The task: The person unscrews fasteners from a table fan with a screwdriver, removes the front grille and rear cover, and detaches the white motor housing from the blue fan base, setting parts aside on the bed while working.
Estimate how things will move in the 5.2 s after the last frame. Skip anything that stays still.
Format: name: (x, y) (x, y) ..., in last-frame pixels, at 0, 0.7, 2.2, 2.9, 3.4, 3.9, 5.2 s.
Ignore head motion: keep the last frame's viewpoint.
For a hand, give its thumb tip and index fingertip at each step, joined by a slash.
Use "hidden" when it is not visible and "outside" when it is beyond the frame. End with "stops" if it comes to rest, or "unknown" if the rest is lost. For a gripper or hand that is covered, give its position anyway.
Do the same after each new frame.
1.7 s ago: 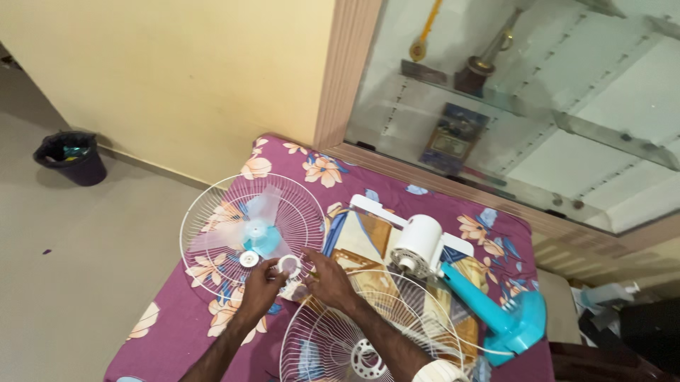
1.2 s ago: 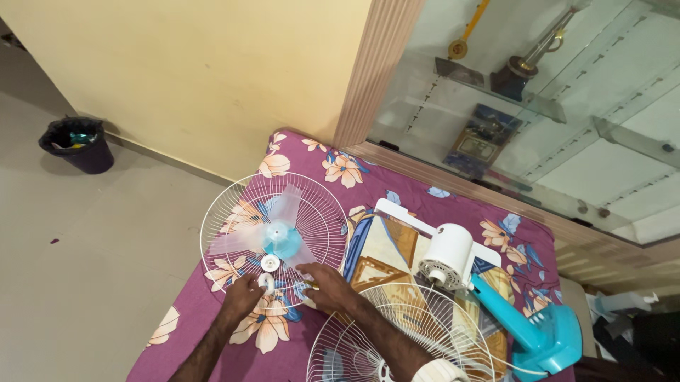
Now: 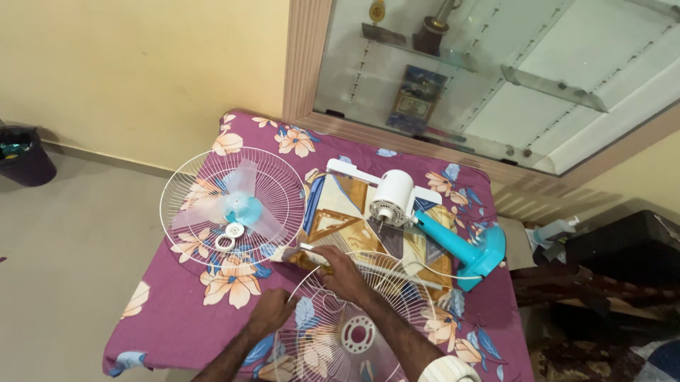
white wire rear fan grille: (359, 334) (278, 246) (235, 199) stops
small yellow screwdriver: (323, 270) hidden hidden (314, 221) (377, 237) hidden (481, 307)
white power cord with plug: (331, 302) (331, 302) (331, 302) (331, 302) (331, 302) (347, 295) (490, 334)
left hand: (300, 297)/(287, 311) (196, 278)/(202, 291) (184, 231)/(177, 250) (208, 227)/(183, 225) (293, 236)/(285, 237) (343, 246)/(336, 245) (419, 279)/(422, 275)
right hand: (320, 272)/(314, 250) (292, 262)/(287, 249) (290, 224)/(302, 209) (309, 223)/(309, 218) (366, 233)/(366, 234) (396, 284)/(399, 275) (485, 317)/(489, 310)

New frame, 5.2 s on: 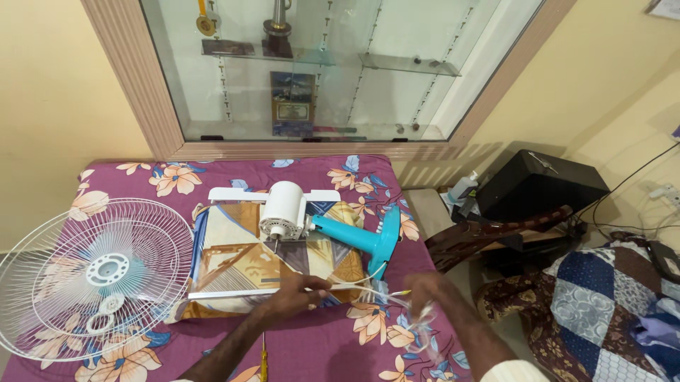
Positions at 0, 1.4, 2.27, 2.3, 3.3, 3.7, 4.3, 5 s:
blue fan base with white motor housing: (340, 231) (333, 228) (318, 236) (317, 237) (288, 248) (288, 260) (285, 267) (295, 270)
white power cord with plug: (414, 318) (421, 257) stops
left hand: (326, 294)/(332, 287) (278, 225)/(270, 222) (271, 260)/(255, 251) (269, 260)/(252, 252) (241, 284)/(221, 273) (241, 297)/(194, 283) (243, 301)/(214, 278) (245, 285)/(220, 265)
right hand: (407, 303)/(410, 294) (343, 242)/(349, 228) (341, 246)/(334, 232) (340, 248)/(332, 233) (313, 253)/(304, 242) (314, 256)/(303, 252) (314, 266)/(298, 255) (324, 280)/(319, 263)

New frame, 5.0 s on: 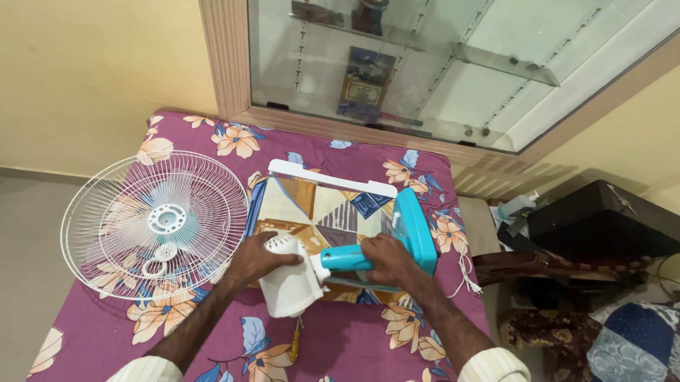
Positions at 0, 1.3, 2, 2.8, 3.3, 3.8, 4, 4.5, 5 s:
blue fan base with white motor housing: (346, 258) (355, 255) (351, 248) (356, 240) (357, 233) (357, 235) (355, 235) (354, 238) (353, 240)
small yellow screwdriver: hidden hidden hidden hidden hidden (378, 222) (356, 235) (352, 231) (342, 227)
left hand: (299, 261)/(276, 234) (308, 246)/(277, 222) (307, 248)/(272, 226) (313, 231)/(287, 195) (321, 238)/(269, 206) (312, 253)/(273, 205) (313, 257)/(272, 212) (312, 261)/(275, 218) (312, 263)/(275, 219)
right hand: (372, 274)/(370, 256) (373, 276)/(374, 255) (359, 239)/(361, 232) (372, 263)/(367, 230) (367, 256)/(370, 224) (371, 236)/(367, 215) (359, 240)/(354, 221) (353, 227)/(353, 229) (343, 230)/(352, 225)

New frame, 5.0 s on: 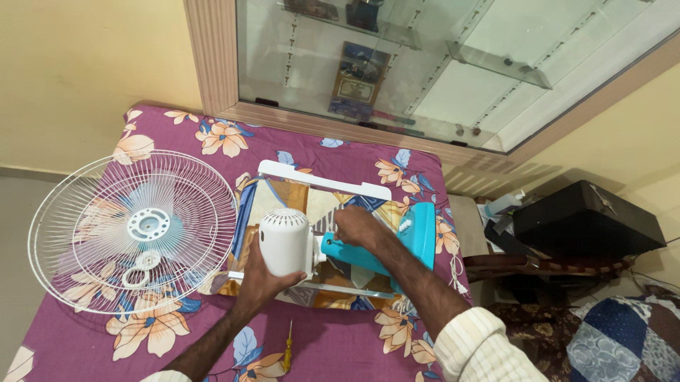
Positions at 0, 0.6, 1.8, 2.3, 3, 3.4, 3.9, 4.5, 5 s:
right hand: (335, 238)/(344, 232) (340, 239)/(338, 238) (349, 239)/(341, 227) (345, 240)/(335, 238) (337, 243)/(340, 234) (339, 235)/(333, 237) (334, 237)/(345, 234) (329, 243)/(336, 230) (341, 238)/(340, 236)

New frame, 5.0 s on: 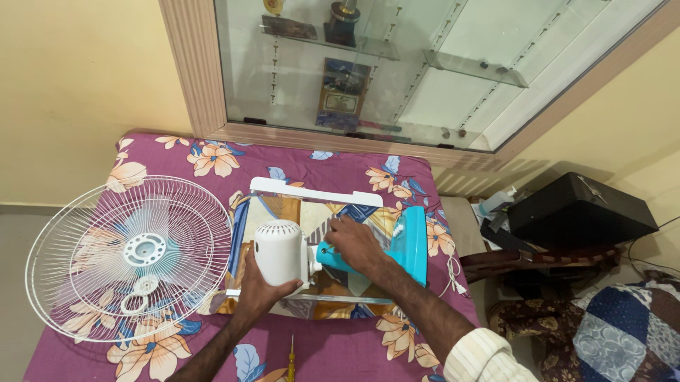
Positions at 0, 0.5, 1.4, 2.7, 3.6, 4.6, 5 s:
small yellow screwdriver: hidden (330, 244) hidden (327, 240) (333, 236) (344, 255) (354, 258)
left hand: (299, 284)/(260, 241) (299, 285)/(258, 241) (299, 283)/(254, 239) (298, 282)/(263, 241) (298, 283)/(259, 240) (318, 270)/(304, 230) (290, 276)/(312, 247)
right hand: (334, 247)/(333, 245) (328, 246)/(338, 246) (334, 246)/(333, 240) (328, 247)/(321, 240) (332, 244)/(330, 237) (353, 262)/(349, 234) (361, 274)/(358, 250)

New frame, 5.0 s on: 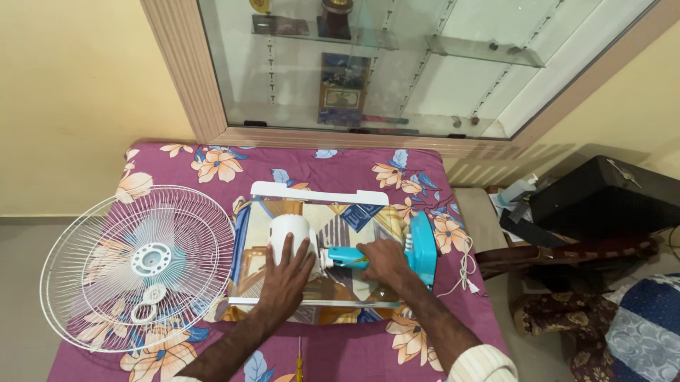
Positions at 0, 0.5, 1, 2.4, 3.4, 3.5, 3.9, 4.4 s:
blue fan base with white motor housing: (351, 258) (359, 274) (363, 279) stops
small yellow screwdriver: (357, 261) (371, 276) (372, 279) (361, 244) (351, 235) stops
left hand: (291, 283)/(311, 253) (321, 291)/(319, 262) (330, 276)/(322, 264) stops
right hand: (365, 278)/(361, 253) (376, 288)/(366, 259) (374, 294)/(365, 267) (353, 247)/(357, 247) (341, 241)/(342, 233) (341, 239)/(344, 237) (339, 239)/(342, 229) (339, 241)/(341, 227)

